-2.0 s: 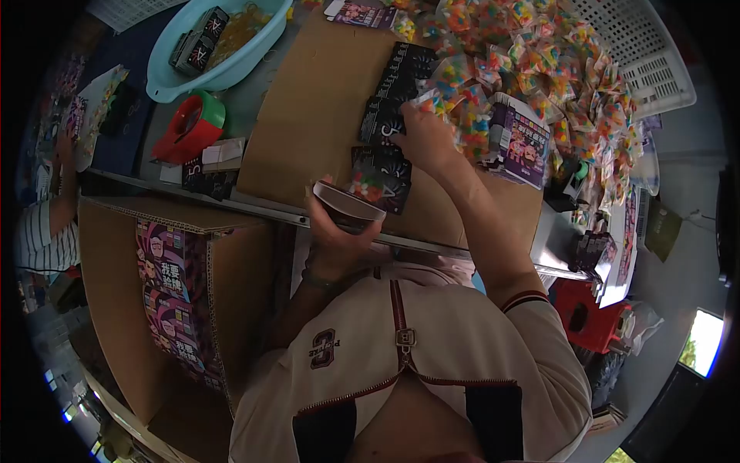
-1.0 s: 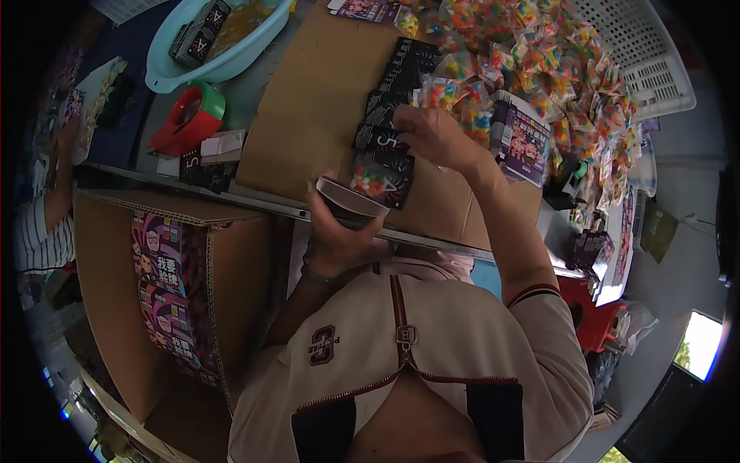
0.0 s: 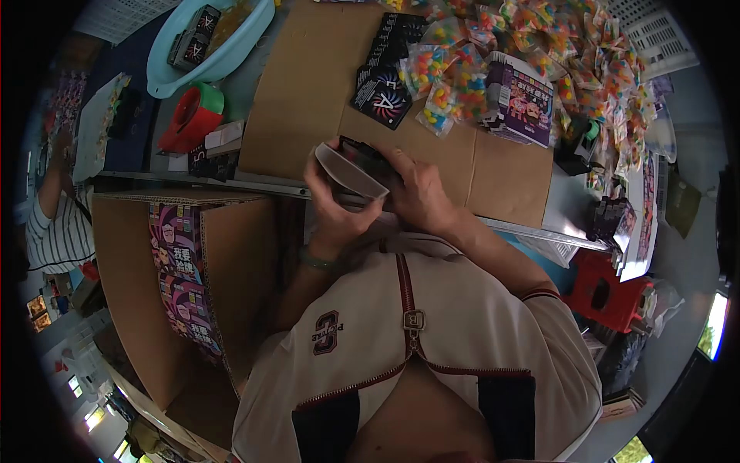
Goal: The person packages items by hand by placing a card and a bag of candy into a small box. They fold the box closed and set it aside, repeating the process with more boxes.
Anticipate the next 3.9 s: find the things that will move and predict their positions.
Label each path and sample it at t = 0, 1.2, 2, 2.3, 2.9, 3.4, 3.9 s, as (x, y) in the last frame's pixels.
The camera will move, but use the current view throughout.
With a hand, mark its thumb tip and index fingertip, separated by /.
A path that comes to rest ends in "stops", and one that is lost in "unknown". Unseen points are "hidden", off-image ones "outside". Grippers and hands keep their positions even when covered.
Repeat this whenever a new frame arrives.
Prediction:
small purple printed box: (350, 177) (364, 161) (367, 162) (372, 164) (383, 160) (376, 162) (374, 168)
clear bag of colorful candy: hidden (394, 157) (370, 139) hidden hidden hidden hidden
bunch of black cards: (370, 160) (406, 138) (359, 132) hidden hidden hidden hidden
left hand: (380, 194)/(325, 145) (397, 176)/(336, 137) (395, 168)/(336, 137) (396, 172)/(340, 141) (380, 177)/(334, 154) (344, 158)/(340, 150) (359, 173)/(358, 154)
right hand: (388, 182)/(377, 146) (413, 147)/(407, 122) (378, 153)/(364, 123) (369, 147)/(344, 124) (397, 163)/(411, 137) (403, 167)/(400, 148) (401, 175)/(392, 155)

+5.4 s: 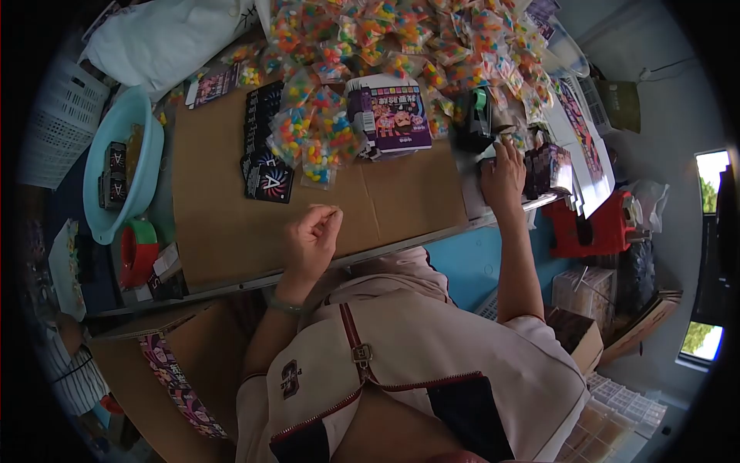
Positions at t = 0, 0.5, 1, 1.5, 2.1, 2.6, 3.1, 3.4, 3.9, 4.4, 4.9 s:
small purple printed box: (393, 116) (393, 128) (336, 180) (314, 237) (344, 280) (350, 284) (351, 282) (307, 266) (252, 253) (258, 252) (260, 252)
clear bag of colorful candy: (318, 169) (318, 169) (318, 169) (318, 169) (318, 169) (318, 169) (318, 169) (318, 169) (318, 169) (296, 178) (245, 202)
left hand: (338, 213)/(337, 212) (389, 152)/(359, 110) (356, 193)/(321, 157) (290, 236)/(271, 213) (315, 270)/(313, 269) (331, 276)/(326, 268) (331, 274)/(333, 263) (261, 251)/(268, 243) (283, 247)/(211, 258) (285, 250)/(218, 254) (286, 248)/(218, 254)
right hand: (487, 159)/(496, 142) (377, 101)/(389, 86) (337, 165)/(342, 162) (330, 204)/(336, 184) (357, 266)/(358, 258) (360, 267)/(356, 261) (369, 265)/(358, 259) (344, 264)/(309, 261) (282, 259)/(285, 241) (304, 159)/(294, 150) (283, 169)/(276, 160)

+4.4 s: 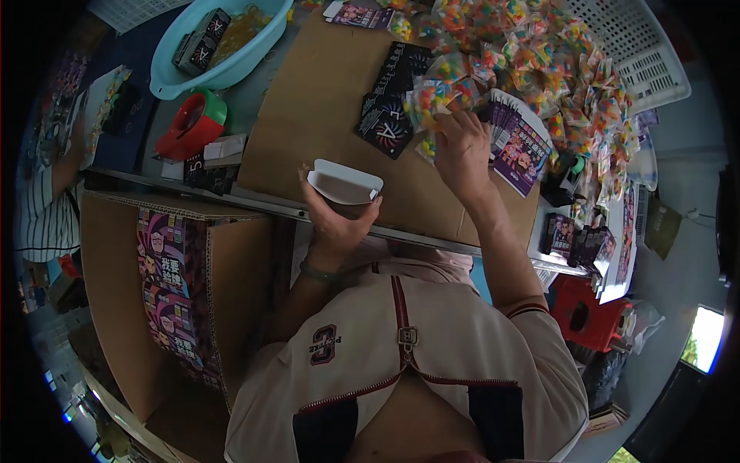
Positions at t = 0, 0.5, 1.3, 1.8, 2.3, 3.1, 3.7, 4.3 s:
small purple printed box: (345, 190) (346, 190) (347, 189) (347, 188) (348, 188) (350, 204) (352, 203) (327, 197)
clear bag of colorful candy: (430, 144) (373, 137) (373, 137) (370, 142) (369, 153) (367, 172) (372, 176) (389, 171)
bunch of black cards: (386, 128) (386, 128) (369, 130) (370, 130) (366, 139) (360, 156) (364, 153) (386, 179)
left hand: (378, 202)/(307, 169) (378, 200)/(306, 170) (379, 201)/(308, 170) (379, 201)/(308, 170) (374, 208)/(315, 164) (378, 218)/(323, 176) (379, 219)/(325, 176) (364, 206)/(296, 179)
right hand: (443, 131)/(440, 118) (411, 128)/(408, 116) (378, 164)/(385, 130) (379, 161)/(392, 117) (379, 198)/(372, 175) (377, 163)/(376, 147) (392, 141)/(395, 114) (390, 183)/(396, 161)

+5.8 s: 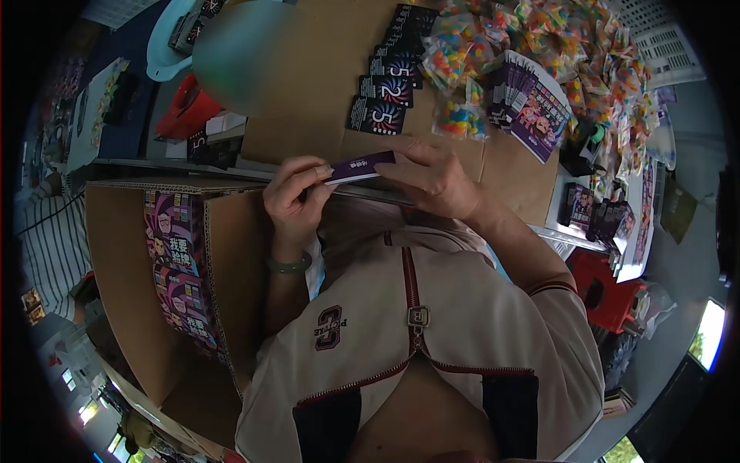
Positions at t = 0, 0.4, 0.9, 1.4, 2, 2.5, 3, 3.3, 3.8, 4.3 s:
small purple printed box: (358, 170) (358, 172) (375, 167) (530, 184) (535, 181) (585, 198) (582, 209) stops
small purple printed box: (539, 116) (539, 116) (539, 116) (539, 116) (539, 116) (539, 116) (529, 120) (527, 129) (438, 161) (386, 227)
left hand: (333, 178)/(326, 166) (340, 174)/(338, 161) (360, 173)/(360, 164) (490, 177)/(490, 173) (514, 226)/(523, 203) (529, 144)/(512, 128) (520, 128)/(507, 93) (519, 130)/(526, 95) (423, 142)/(414, 108) (364, 205)/(367, 205)
right hand: (386, 179)/(378, 159) (386, 170)/(377, 160) (391, 203)/(388, 161) (553, 198)/(569, 182) (526, 182)/(556, 177) (577, 189)/(597, 181) (530, 114)/(541, 101) (535, 114)/(540, 115) (471, 140)/(489, 120) (413, 211)/(412, 204)

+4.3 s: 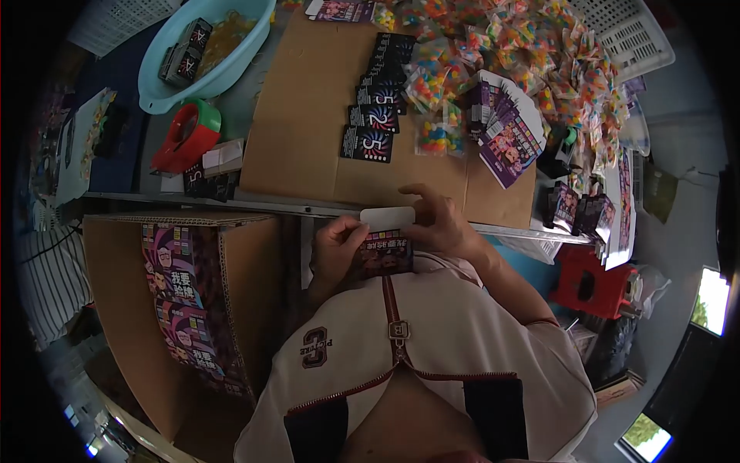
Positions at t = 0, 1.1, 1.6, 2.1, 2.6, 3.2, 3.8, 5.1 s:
small purple printed box: (385, 245) (422, 262) (356, 218) (364, 222) (352, 198) (337, 190) (343, 185) (342, 184)
clear bag of colorful candy: (439, 137) (439, 137) (439, 137) (439, 137) (439, 137) (442, 119) (371, 150) hidden
bunch of black cards: (370, 134) (370, 134) (370, 134) (370, 134) (370, 134) (370, 134) (369, 127) (353, 159)
left hand: (363, 227)/(365, 227) (392, 237)/(396, 229) (323, 180)/(329, 179) (328, 185)/(330, 178) (309, 200)/(290, 184) (373, 195)/(297, 178) (376, 193)/(302, 173) (375, 195)/(307, 170)
right hand: (409, 229)/(407, 222) (448, 255)/(442, 238) (393, 241)/(368, 223) (374, 195)/(369, 169) (382, 198)/(366, 181) (432, 148)/(428, 134) (397, 112)/(390, 96) (368, 180)/(358, 153)

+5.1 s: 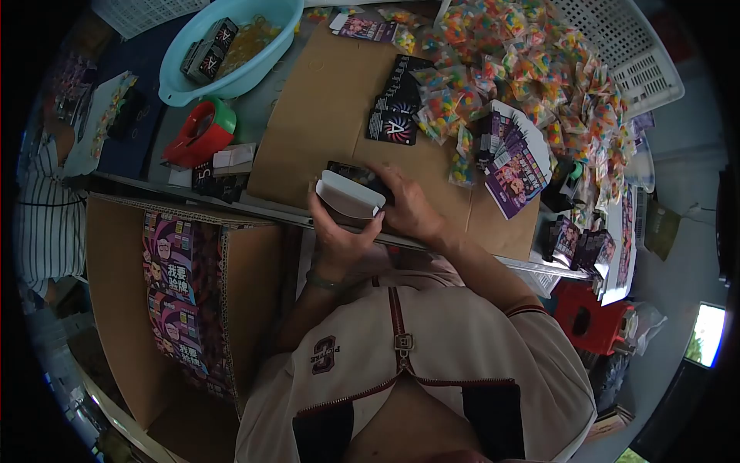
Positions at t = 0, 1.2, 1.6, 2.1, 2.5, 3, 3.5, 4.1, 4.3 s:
small purple printed box: (348, 200) (358, 192) (359, 197) (361, 203) (354, 210) (364, 202) (410, 208) (572, 232) (570, 242)
bunch of black cards: (361, 177) (360, 192) (364, 198) (364, 201) hidden hidden hidden hidden hidden
left hand: (379, 215)/(315, 182) (388, 207)/(321, 179) (362, 210)/(324, 190) (337, 207)/(330, 197) (346, 215)/(341, 199) (347, 199)/(347, 185) (402, 199)/(402, 189) (494, 191)/(484, 166) (509, 197)/(515, 159)
right hand: (374, 199)/(367, 171) (384, 209)/(381, 186) (387, 212)/(395, 192) (390, 217)/(390, 198) (386, 223)/(380, 211) (390, 208)/(383, 196) (406, 228)/(422, 190) (562, 207)/(580, 196) (522, 174)/(533, 168)

